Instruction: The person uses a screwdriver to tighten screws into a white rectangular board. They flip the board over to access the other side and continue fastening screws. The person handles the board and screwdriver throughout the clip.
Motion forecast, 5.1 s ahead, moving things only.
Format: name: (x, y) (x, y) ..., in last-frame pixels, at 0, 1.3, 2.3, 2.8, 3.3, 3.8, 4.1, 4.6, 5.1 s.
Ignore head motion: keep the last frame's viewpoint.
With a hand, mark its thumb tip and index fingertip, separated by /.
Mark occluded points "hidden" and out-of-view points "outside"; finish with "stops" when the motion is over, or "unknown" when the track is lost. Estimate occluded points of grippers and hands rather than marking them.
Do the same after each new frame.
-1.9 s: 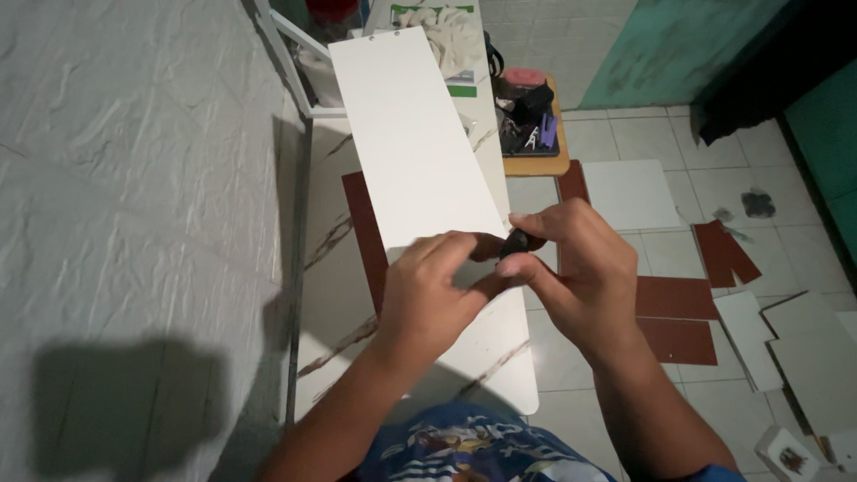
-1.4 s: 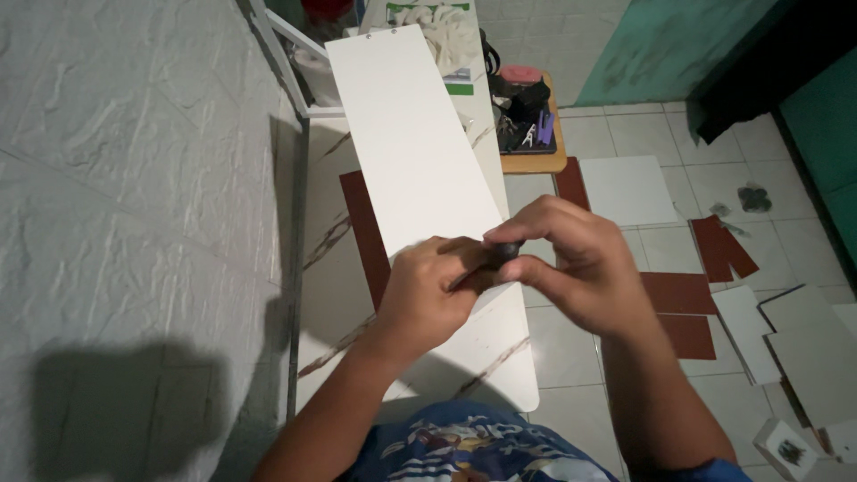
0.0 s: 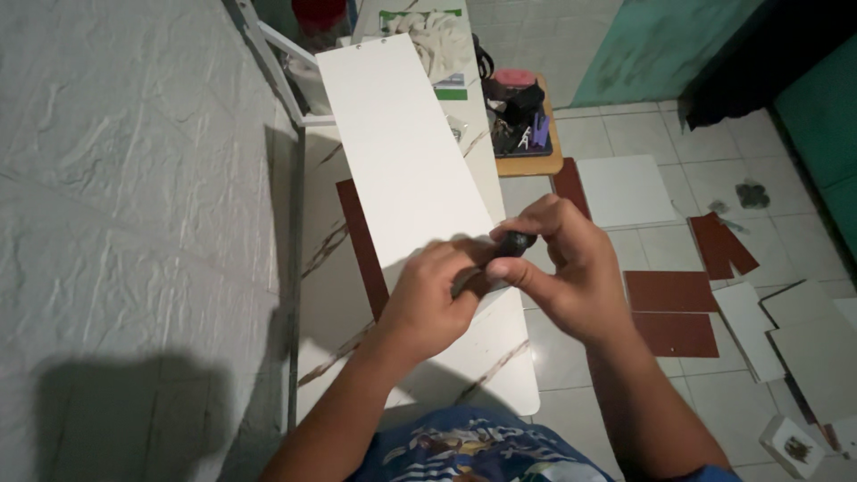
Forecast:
black-handled screwdriver: (513, 244) (497, 248) (506, 247) (497, 263) (514, 259) (503, 256) (506, 262) (521, 251) (508, 255)
left hand: (486, 277)/(496, 255) (505, 274)/(492, 257) (500, 286)/(486, 261) (498, 285)/(492, 267) (476, 282)/(507, 264) (508, 276)/(491, 260) (496, 281)/(496, 264) (504, 297)/(498, 267) (514, 282)/(501, 268)
right hand: (492, 273)/(511, 237) (507, 260)/(495, 225) (487, 276)/(498, 227) (500, 269)/(483, 249) (486, 284)/(526, 253) (513, 272)/(498, 238) (505, 285)/(497, 253) (486, 270)/(515, 228) (525, 263)/(492, 243)

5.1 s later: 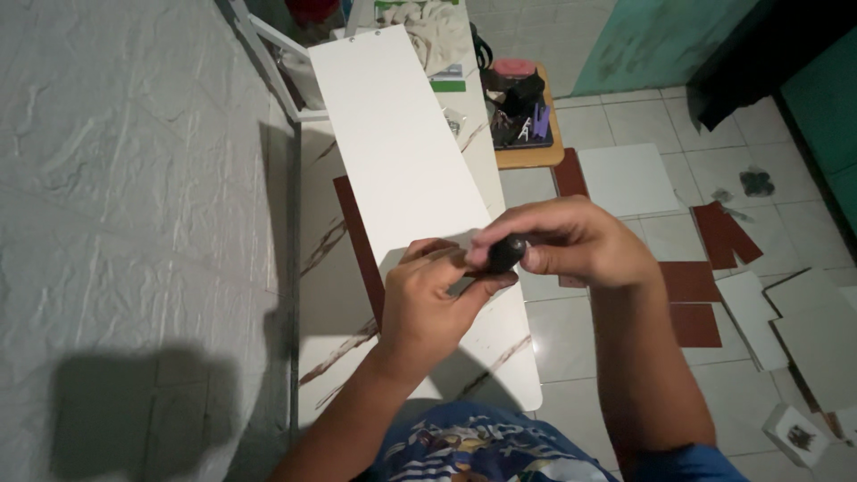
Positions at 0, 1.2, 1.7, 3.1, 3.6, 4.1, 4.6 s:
black-handled screwdriver: (506, 252) (496, 242) (501, 251) (505, 251) (507, 258) (486, 260) (476, 261)
left hand: (513, 280)/(498, 265) (500, 274)/(481, 265) (487, 276)/(489, 255) (506, 278)/(485, 268) (473, 285)/(493, 269) (473, 288)/(476, 258) (462, 290)/(459, 260)
right hand: (524, 260)/(489, 240) (517, 243)/(489, 219) (511, 259)/(495, 236) (514, 247)/(492, 240) (502, 285)/(516, 247) (486, 286)/(483, 243) (477, 280)/(463, 242)

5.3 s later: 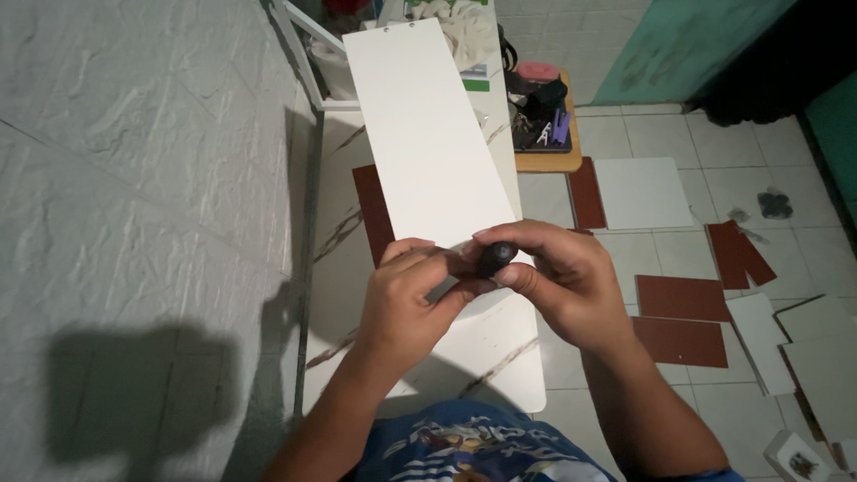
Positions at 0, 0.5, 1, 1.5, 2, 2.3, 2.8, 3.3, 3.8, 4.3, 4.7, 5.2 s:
black-handled screwdriver: (495, 258) (488, 259) (493, 264) (497, 270) (516, 240) (497, 249) (495, 265) (491, 275) (496, 262) (487, 259) (493, 273) (500, 254)
left hand: (480, 288)/(474, 270) (489, 291)/(467, 270) (480, 290)/(470, 268) (472, 281)/(474, 266) (494, 289)/(484, 264) (482, 285)/(475, 265) (497, 290)/(478, 270) (486, 289)/(488, 277) (468, 289)/(484, 271) (484, 284)/(479, 267) (465, 286)/(485, 270) (496, 275)/(477, 266)
right hand: (500, 273)/(483, 239) (502, 270)/(475, 244) (497, 279)/(480, 246) (487, 289)/(491, 248) (491, 253)/(518, 216) (480, 275)/(493, 229) (476, 284)/(490, 243) (505, 280)/(476, 249) (472, 280)/(496, 241) (504, 268)/(493, 237) (501, 292)/(492, 263) (470, 260)/(511, 252)

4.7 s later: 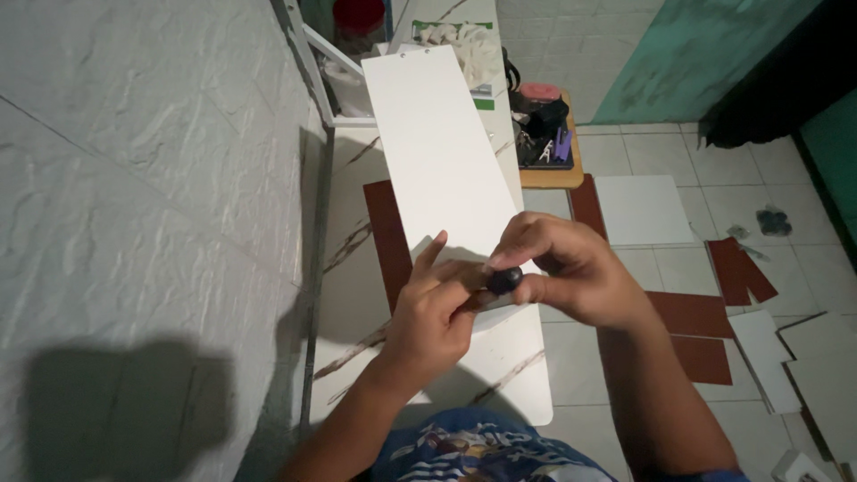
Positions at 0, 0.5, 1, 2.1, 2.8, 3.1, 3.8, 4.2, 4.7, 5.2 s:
black-handled screwdriver: (503, 280) (510, 262) (506, 279) (497, 262) (515, 266) (511, 269) (498, 273) (495, 266) (497, 262) (504, 272)
left hand: (474, 294)/(494, 279) (505, 283)/(487, 274) (499, 294)/(503, 283) (486, 289)/(487, 279) (483, 294)/(483, 273) (501, 297)/(476, 282) (492, 291)/(497, 282) (489, 296)/(474, 270) (496, 289)/(483, 274) (483, 292)/(496, 270)
right hand: (511, 298)/(502, 271) (482, 268)/(520, 260) (520, 285)/(495, 264) (506, 275)/(490, 240) (477, 284)/(522, 258) (470, 285)/(523, 264) (507, 275)/(485, 253) (483, 288)/(490, 250) (493, 288)/(505, 250) (497, 290)/(501, 258)

